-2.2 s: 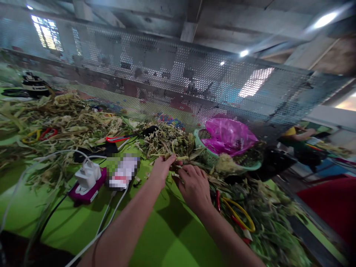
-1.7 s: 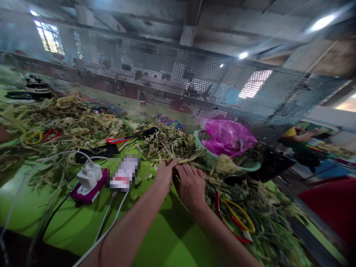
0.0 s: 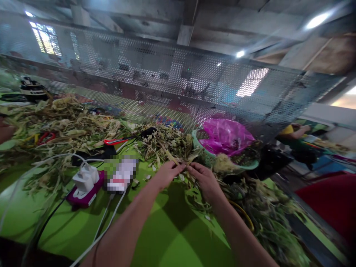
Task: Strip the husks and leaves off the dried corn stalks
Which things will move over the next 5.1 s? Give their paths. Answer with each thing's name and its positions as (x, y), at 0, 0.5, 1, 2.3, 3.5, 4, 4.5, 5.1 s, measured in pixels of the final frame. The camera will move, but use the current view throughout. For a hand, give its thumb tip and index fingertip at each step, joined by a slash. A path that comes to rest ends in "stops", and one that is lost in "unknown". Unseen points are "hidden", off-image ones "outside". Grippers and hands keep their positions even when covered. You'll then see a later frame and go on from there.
left hand: (188, 164)/(185, 169) (191, 173)/(190, 174) (192, 176)/(190, 181) (186, 168)/(186, 169) (190, 176)/(192, 177) (189, 174)/(193, 175) (185, 160)/(183, 167) (183, 159)/(183, 162)
right hand: (188, 166)/(185, 166) (193, 163)/(194, 167) (187, 168)/(188, 169) (192, 166)/(191, 170) (188, 169)/(187, 169) (196, 161)/(195, 159) (191, 166)/(191, 168) (196, 163)/(197, 158)

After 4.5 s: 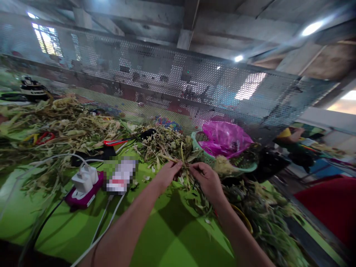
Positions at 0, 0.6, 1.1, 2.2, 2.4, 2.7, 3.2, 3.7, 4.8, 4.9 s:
left hand: (185, 162)/(183, 169) (182, 161)/(182, 164) (183, 162)/(184, 163) (187, 165)/(183, 172) (190, 167)/(186, 171) (192, 169)/(190, 173) (185, 163)/(182, 168) (183, 160)/(180, 165) (190, 169)/(189, 171) (187, 167)/(186, 170)
right hand: (190, 168)/(190, 170) (196, 165)/(196, 160) (183, 171)/(185, 174) (189, 168)/(189, 167) (191, 167)/(190, 166) (192, 165)/(194, 168) (182, 172)/(181, 175) (181, 174)/(184, 181) (196, 165)/(193, 159) (194, 167)/(191, 163)

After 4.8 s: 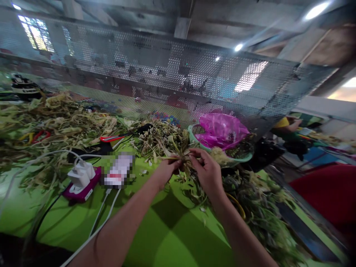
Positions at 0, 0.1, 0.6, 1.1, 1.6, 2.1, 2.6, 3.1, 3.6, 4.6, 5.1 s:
dried leafy stalk: (182, 158) (182, 158) (182, 158) (175, 156) (176, 157) (178, 156) (176, 157) (175, 157) (179, 159) (183, 159) (179, 157)
left hand: (185, 161)/(184, 163) (182, 159)/(182, 162) (183, 160)/(179, 166) (174, 153)/(175, 159) (173, 154)/(176, 158) (176, 156)/(177, 158) (175, 156)/(174, 160) (178, 165)/(176, 168) (180, 161)/(180, 160) (184, 162)/(187, 164) (175, 156)/(178, 158)
right hand: (190, 157)/(188, 152) (189, 158)/(186, 155) (186, 159)/(184, 159) (177, 164)/(181, 172) (182, 162)/(182, 167) (185, 161)/(185, 164) (179, 168)/(180, 171) (175, 172)/(170, 171) (184, 161)/(184, 161) (185, 160)/(185, 161) (183, 159)/(182, 161)

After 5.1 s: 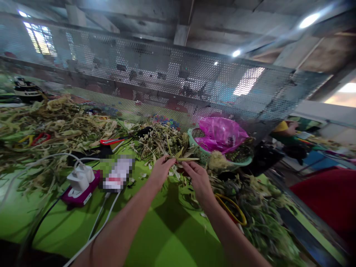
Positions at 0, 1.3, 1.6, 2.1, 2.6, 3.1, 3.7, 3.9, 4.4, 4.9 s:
dried leafy stalk: (179, 160) (183, 162) (186, 163) (181, 161) (180, 164) (178, 166) (182, 163) (181, 164) (181, 166) (178, 163)
left hand: (175, 159)/(177, 162) (188, 173)/(184, 173) (185, 171)/(186, 174) (183, 166)/(179, 166) (178, 171)/(177, 167) (178, 174)/(178, 170) (184, 169)/(178, 166) (183, 173)/(178, 169) (181, 173)/(182, 173) (181, 164)/(180, 163)
right hand: (183, 163)/(181, 165) (184, 163)/(189, 163) (187, 162)/(187, 162) (185, 164)/(183, 161) (182, 169)/(182, 173) (182, 170)/(181, 172) (186, 162)/(186, 162) (181, 166)/(184, 167) (181, 168)/(185, 168) (182, 164)/(183, 166)

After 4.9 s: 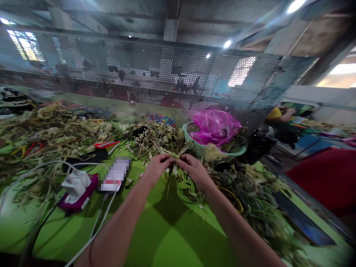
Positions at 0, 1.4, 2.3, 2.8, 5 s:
dried leafy stalk: (173, 159) (175, 158) (182, 159) (179, 157) (176, 164)
left hand: (175, 160)/(176, 159) (172, 160)/(172, 164) (182, 165)/(179, 171) (181, 159)/(177, 165) unknown
right hand: (176, 160)/(178, 161) (181, 159)/(181, 162) (188, 154)/(191, 160) (184, 155)/(186, 162) (181, 160)/(180, 161)

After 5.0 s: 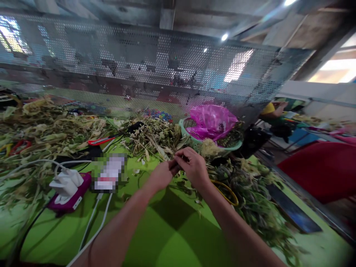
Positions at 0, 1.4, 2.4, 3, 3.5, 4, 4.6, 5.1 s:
dried leafy stalk: (173, 159) (169, 153) (170, 154) (173, 156) (176, 156) (173, 153) (172, 156) (167, 154)
right hand: (178, 155)/(177, 156) (171, 159)/(174, 159) (174, 155)/(174, 153) (176, 156)/(177, 150) (179, 152)/(183, 156) (181, 151)/(182, 146) (176, 154)/(177, 157) (175, 160)/(168, 156)

